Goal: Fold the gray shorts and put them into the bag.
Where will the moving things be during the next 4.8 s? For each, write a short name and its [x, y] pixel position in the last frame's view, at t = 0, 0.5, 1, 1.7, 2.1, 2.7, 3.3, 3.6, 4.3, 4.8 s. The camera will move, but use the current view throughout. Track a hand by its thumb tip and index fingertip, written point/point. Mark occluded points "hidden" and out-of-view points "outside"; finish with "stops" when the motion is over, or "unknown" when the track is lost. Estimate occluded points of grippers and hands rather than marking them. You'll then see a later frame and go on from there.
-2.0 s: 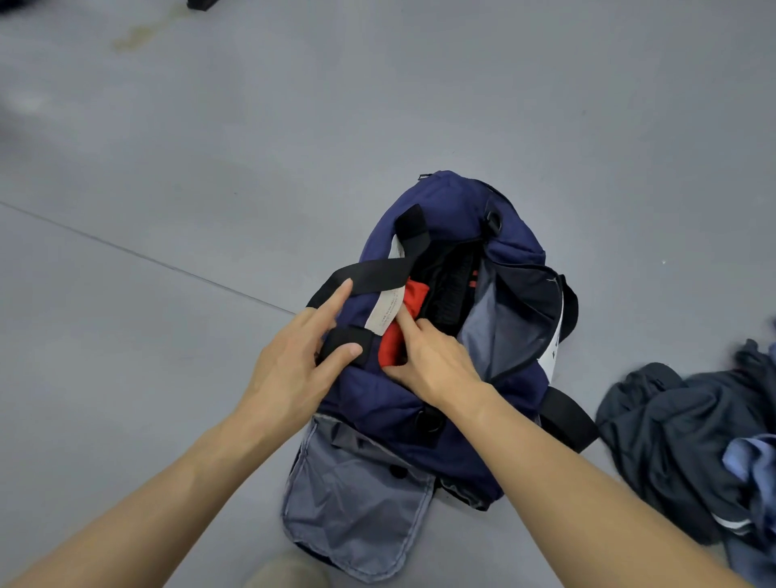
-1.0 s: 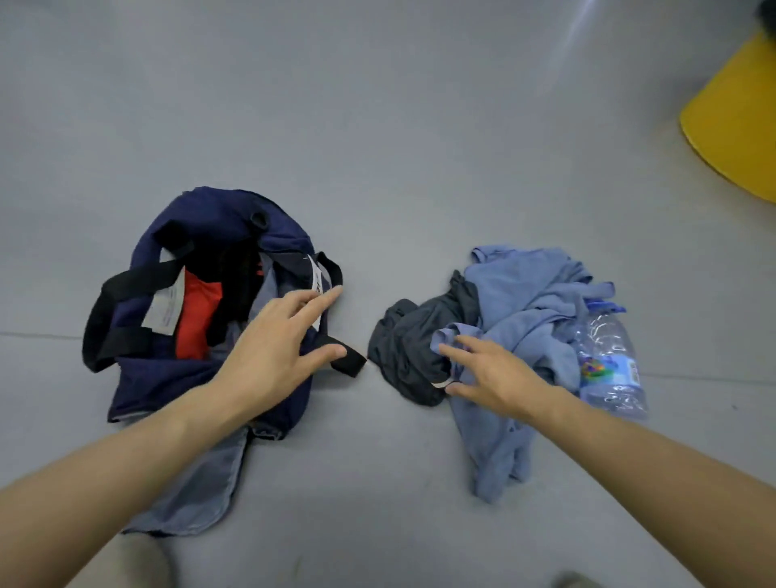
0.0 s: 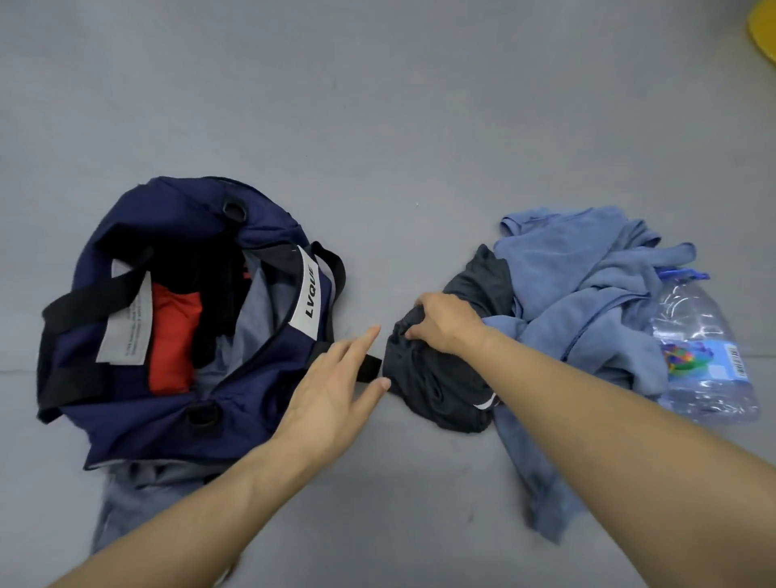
dark gray shorts: [446, 354] [443, 390] hidden hidden hidden hidden hidden hidden hidden hidden
left hand: [383, 373]/[373, 319] [315, 281]/[372, 198] unknown
right hand: [405, 335]/[421, 318] [459, 337]/[408, 265] unknown

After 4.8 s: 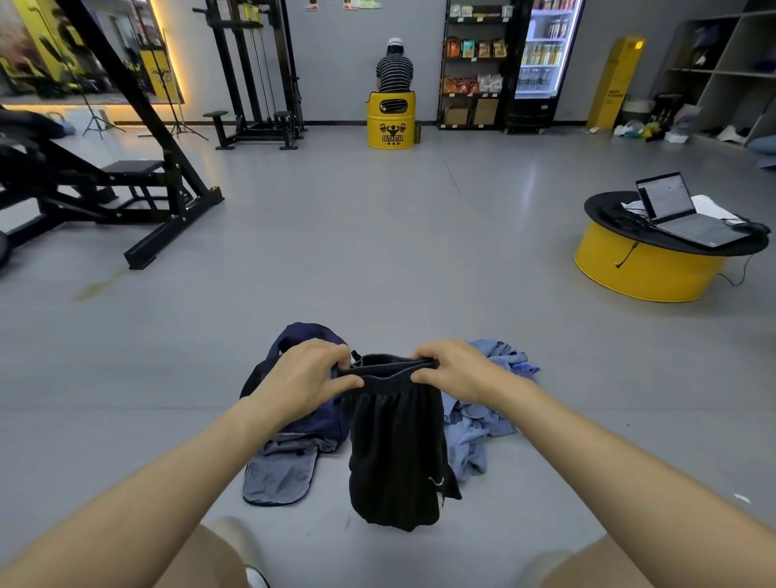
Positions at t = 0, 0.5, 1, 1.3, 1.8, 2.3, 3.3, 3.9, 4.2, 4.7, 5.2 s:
dark gray shorts: [396, 443] [384, 422] [398, 328] [398, 409] [396, 463] [402, 463] [397, 454] [391, 449] [397, 453] [399, 449] [382, 468]
left hand: [363, 379]/[340, 374] [367, 352]/[373, 344] [376, 310]/[380, 297] [371, 483]/[378, 457] [377, 460]/[380, 448] [381, 437]/[389, 420] [370, 489]/[378, 472] [374, 435]/[373, 433] [377, 458]/[390, 440] [394, 456]/[389, 431] [375, 468]/[374, 450]
right hand: [415, 371]/[415, 376] [413, 360]/[408, 356] [424, 309]/[423, 303] [414, 450]/[411, 443] [414, 450]/[411, 446] [418, 432]/[419, 420] [416, 507]/[410, 475] [408, 437]/[416, 443] [419, 439]/[426, 437] [402, 459]/[408, 438] [392, 485]/[400, 474]

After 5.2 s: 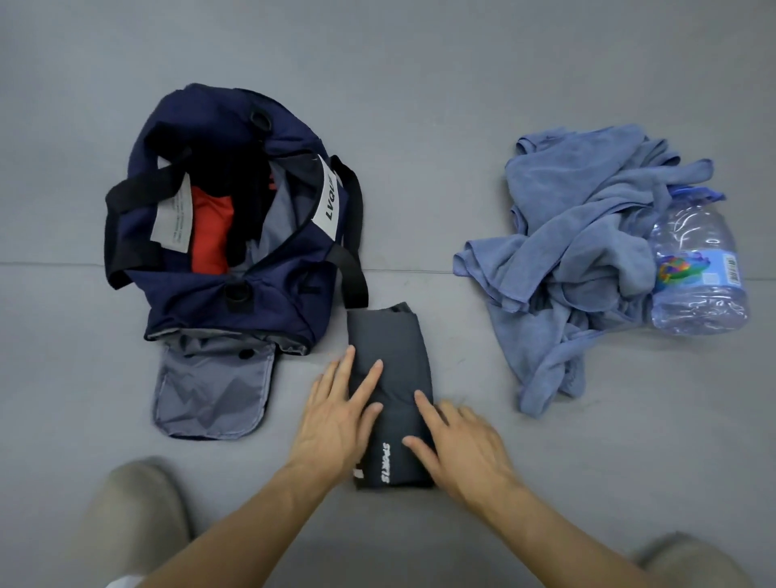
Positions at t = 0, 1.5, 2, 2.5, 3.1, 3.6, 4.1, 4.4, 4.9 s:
dark gray shorts: [390, 395] [382, 392] [386, 383] [379, 393] [392, 382] [381, 353] [175, 193] [218, 231] [222, 242]
left hand: [376, 401]/[375, 360] [374, 356]/[390, 328] [350, 390]/[364, 370] [358, 436]/[369, 392] [389, 397]/[376, 352] [374, 368]/[376, 309] [102, 200]/[135, 181] [162, 243]/[160, 209] [163, 274]/[155, 206]
right hand: [409, 435]/[423, 397] [397, 362]/[393, 331] [415, 396]/[401, 364] [404, 379]/[408, 346] [394, 393]/[418, 346] [384, 351]/[394, 307] [200, 186]/[198, 138] [235, 235]/[233, 200] [243, 248]/[241, 198]

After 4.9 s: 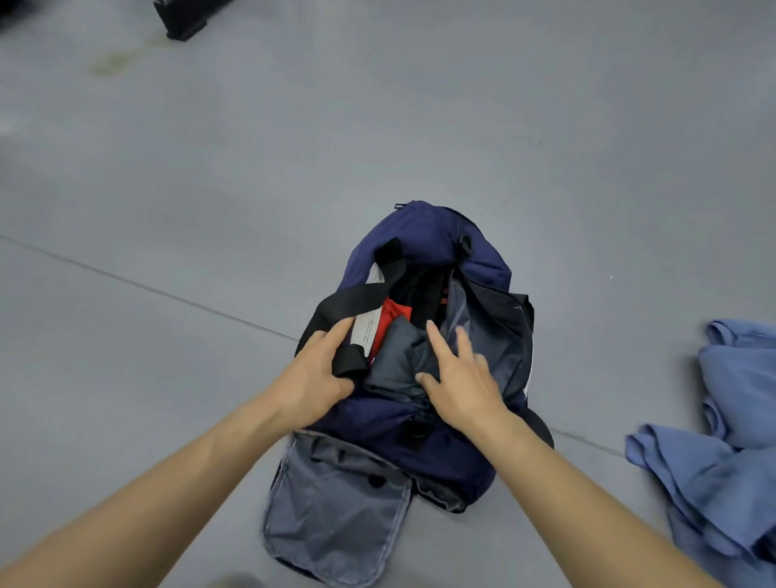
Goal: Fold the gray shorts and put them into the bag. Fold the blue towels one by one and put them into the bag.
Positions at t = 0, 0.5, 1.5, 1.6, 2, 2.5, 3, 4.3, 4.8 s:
blue yoga fitness towel: [715, 479] [715, 479] [715, 479] [715, 479] [715, 479] [720, 465] outside outside outside
left hand: [345, 383]/[358, 311] [337, 377]/[353, 302] [573, 470]/[529, 364] [668, 512]/[634, 386] outside [678, 548]/[664, 444] outside unknown
right hand: [420, 371]/[431, 318] [400, 399]/[391, 347] outside outside outside [747, 534]/[727, 503] outside unknown

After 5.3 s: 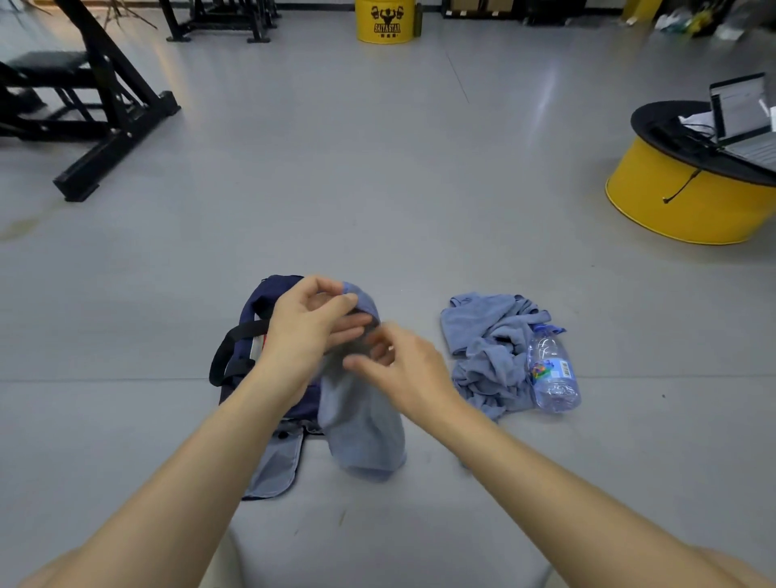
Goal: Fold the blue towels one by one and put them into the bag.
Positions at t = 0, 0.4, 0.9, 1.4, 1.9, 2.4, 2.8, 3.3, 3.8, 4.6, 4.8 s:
blue yoga fitness towel: [360, 394] [363, 422] [395, 416] [412, 455] [422, 437] [437, 313] [412, 459] [402, 467] [403, 441] [400, 450] [394, 468]
left hand: [352, 296]/[348, 295] [367, 325]/[374, 321] [397, 365]/[387, 357] [359, 425]/[331, 431] [285, 366]/[289, 378] [233, 182]/[243, 184] [298, 493]/[300, 509] [321, 500]/[322, 507] [354, 382]/[356, 384] [377, 490]/[379, 459] [365, 515]/[366, 479]
right hand: [346, 360]/[365, 347] [375, 325]/[351, 320] [408, 303]/[387, 308] [478, 302]/[456, 309] [539, 325]/[531, 330] [677, 173]/[649, 167] [528, 509]/[533, 529] [470, 497]/[463, 500] [450, 384]/[446, 389] [416, 475]/[425, 444] [419, 527]/[423, 485]

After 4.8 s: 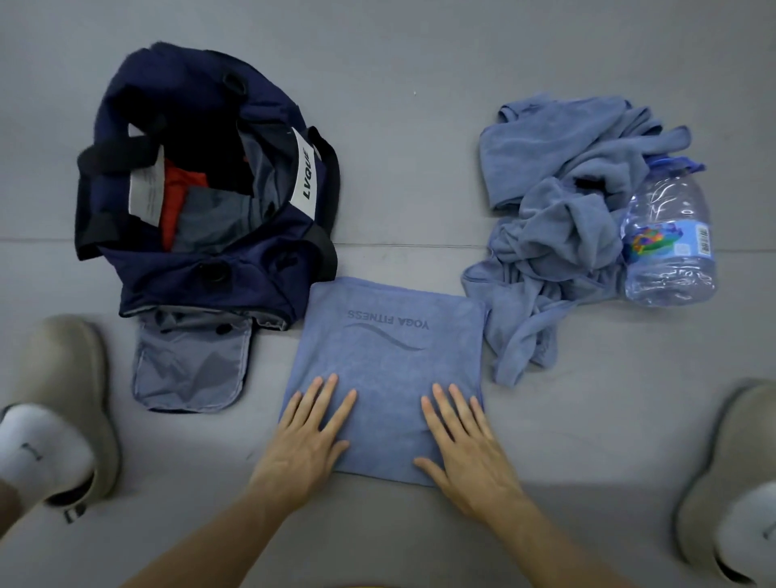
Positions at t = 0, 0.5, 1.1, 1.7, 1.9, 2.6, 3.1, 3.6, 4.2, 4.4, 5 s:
left hand: [343, 439]/[346, 391] [285, 492]/[309, 454] [286, 483]/[292, 467] [315, 376]/[313, 376] [321, 334]/[321, 332] [373, 402]/[369, 355] [313, 454]/[326, 409] [302, 408]/[312, 398] [306, 364]/[325, 343] [354, 422]/[382, 387] [381, 411]/[411, 369]
right hand: [419, 457]/[430, 401] [447, 533]/[441, 449] [446, 463]/[437, 428] [472, 384]/[485, 404] [468, 345]/[476, 354] [399, 412]/[412, 362] [449, 453]/[437, 402] [461, 441]/[444, 410] [442, 355]/[452, 356] [441, 374]/[450, 364] [410, 457]/[425, 407]

